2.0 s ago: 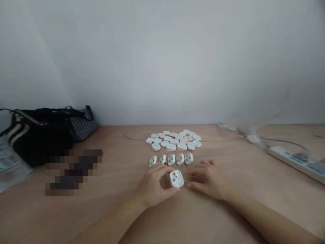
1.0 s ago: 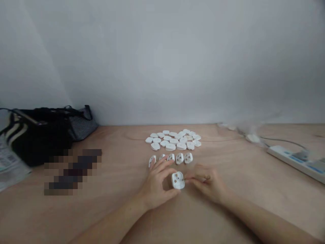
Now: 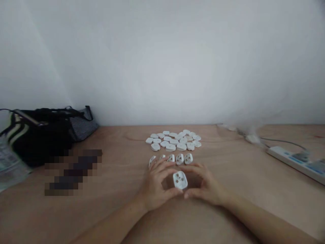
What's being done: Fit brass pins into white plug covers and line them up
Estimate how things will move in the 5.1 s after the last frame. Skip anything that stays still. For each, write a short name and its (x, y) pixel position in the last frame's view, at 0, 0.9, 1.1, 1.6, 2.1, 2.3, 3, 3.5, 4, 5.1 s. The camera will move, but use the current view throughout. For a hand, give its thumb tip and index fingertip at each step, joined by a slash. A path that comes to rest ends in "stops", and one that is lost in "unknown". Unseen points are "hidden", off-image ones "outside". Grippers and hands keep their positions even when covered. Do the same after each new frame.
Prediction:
white plug cover: (180, 180) (197, 158) stops
white plug cover: (152, 161) (152, 161) (152, 161) (152, 161) (152, 161) (152, 162) (152, 163) (170, 174) (162, 167) hidden
left hand: (182, 193)/(179, 174) (181, 206)/(185, 183) (179, 203)/(183, 181) (177, 202)/(180, 177) (176, 199)/(180, 180) (162, 169)/(162, 164) (154, 171)/(158, 156) (171, 184)/(171, 171) (164, 175)/(162, 162) (164, 165)/(168, 152)
right hand: (184, 197)/(181, 169) (196, 163)/(196, 150) (199, 160)/(201, 146) (190, 197)/(180, 174) stops

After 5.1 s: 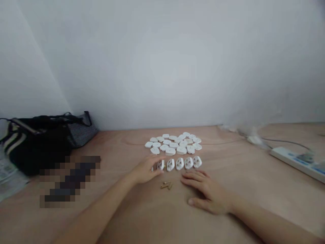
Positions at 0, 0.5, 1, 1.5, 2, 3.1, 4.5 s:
white plug cover: (161, 165) (161, 186) (158, 180) (155, 171) (158, 168) stops
white plug cover: (171, 165) (171, 165) (171, 165) (171, 165) (171, 165) (169, 166) (182, 181)
left hand: (164, 172)/(168, 157) (163, 194)/(163, 180) (159, 186)/(162, 175) (157, 179)/(155, 163) (159, 176)/(162, 152) (157, 175)/(159, 163) (155, 177)/(159, 175)
right hand: (191, 207)/(181, 181) (190, 207)/(181, 182) (190, 206)/(181, 182) (191, 206)/(181, 182) (191, 205)/(181, 182) (169, 172)/(166, 160) (182, 190)/(181, 176)

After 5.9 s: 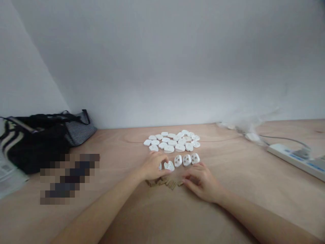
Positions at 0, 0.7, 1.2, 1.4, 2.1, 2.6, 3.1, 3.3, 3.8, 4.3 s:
white plug cover: (178, 161) (178, 162) (189, 173) (187, 175) (186, 176) (186, 174) (177, 183) (179, 180) (181, 166) (176, 166)
left hand: (170, 173)/(168, 165) (161, 181)/(164, 169) (161, 177)/(164, 166) (158, 174)/(162, 164) (158, 174)/(162, 169) (161, 175)/(165, 171) (173, 182)/(174, 183) (168, 177)/(170, 179) (161, 189)/(161, 182) (154, 176)/(154, 173)
right hand: (186, 180)/(184, 181) (178, 166)/(173, 158) (191, 181)/(185, 165) (187, 185)/(181, 168) (185, 186)/(184, 174) (186, 182)/(179, 165) (177, 194)/(171, 180) (179, 187)/(176, 176) (180, 172)/(181, 165) (183, 167)/(181, 155)

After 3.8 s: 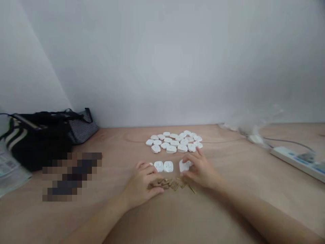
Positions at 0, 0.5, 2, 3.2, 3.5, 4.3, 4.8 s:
white plug cover: (199, 159) (199, 159) (199, 159) (198, 161) (198, 161) (205, 171) (203, 179)
white plug cover: (191, 160) (191, 160) (197, 179) (191, 165) stops
left hand: (164, 189)/(164, 182) (157, 176)/(157, 173) (156, 174)/(158, 164) (150, 189)/(148, 191) (150, 186)/(146, 185) (151, 173)/(152, 162) (151, 174)/(153, 163)
right hand: (184, 172)/(184, 166) (186, 167)/(184, 155) (199, 190)/(195, 174) (189, 170)/(192, 162) (192, 165)/(192, 157) (202, 181)/(199, 165) (206, 191)/(198, 172)

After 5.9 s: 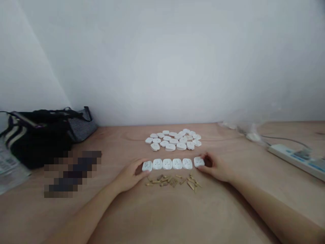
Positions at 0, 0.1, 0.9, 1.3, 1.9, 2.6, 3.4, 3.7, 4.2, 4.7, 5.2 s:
white plug cover: (147, 166) (147, 166) (147, 166) (147, 166) (147, 166) (150, 163) (178, 186) (178, 185) (177, 179) stops
brass pin: hidden hidden hidden hidden hidden hidden (153, 181) (155, 181) (159, 167) (172, 169) (174, 175)
left hand: (150, 170)/(152, 161) (150, 170)/(152, 161) (197, 224)/(206, 194) (198, 213)/(204, 184) (171, 197)/(173, 174) (153, 170)/(153, 156) (152, 178)/(156, 175) (155, 181)/(153, 183) (158, 168)/(161, 170) (172, 169)/(173, 171) (174, 176)/(176, 176)
right hand: (199, 167)/(202, 162) (199, 167)/(201, 161) (201, 165)/(191, 157) (199, 166)/(192, 156) (191, 200)/(181, 173) (189, 191)/(182, 171) (178, 204)/(172, 178) (176, 199)/(174, 179) (175, 191)/(173, 172) stops

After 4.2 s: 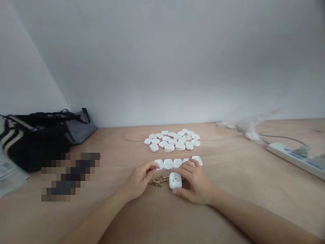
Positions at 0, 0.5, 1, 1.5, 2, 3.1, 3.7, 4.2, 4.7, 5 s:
brass pin: (158, 169) (171, 171) (173, 177) (174, 178) (175, 178) (173, 180) stops
brass pin: hidden hidden hidden hidden hidden hidden (159, 179) (170, 175) (173, 178) (173, 177)
left hand: (156, 170)/(160, 171) (170, 170)/(171, 172) (172, 177)/(174, 177) (172, 176)/(175, 177) (173, 176)/(175, 178) (164, 169)/(165, 169) (158, 176)/(157, 179) (169, 173)/(166, 178) (173, 178)/(171, 180) (176, 192)/(172, 168)

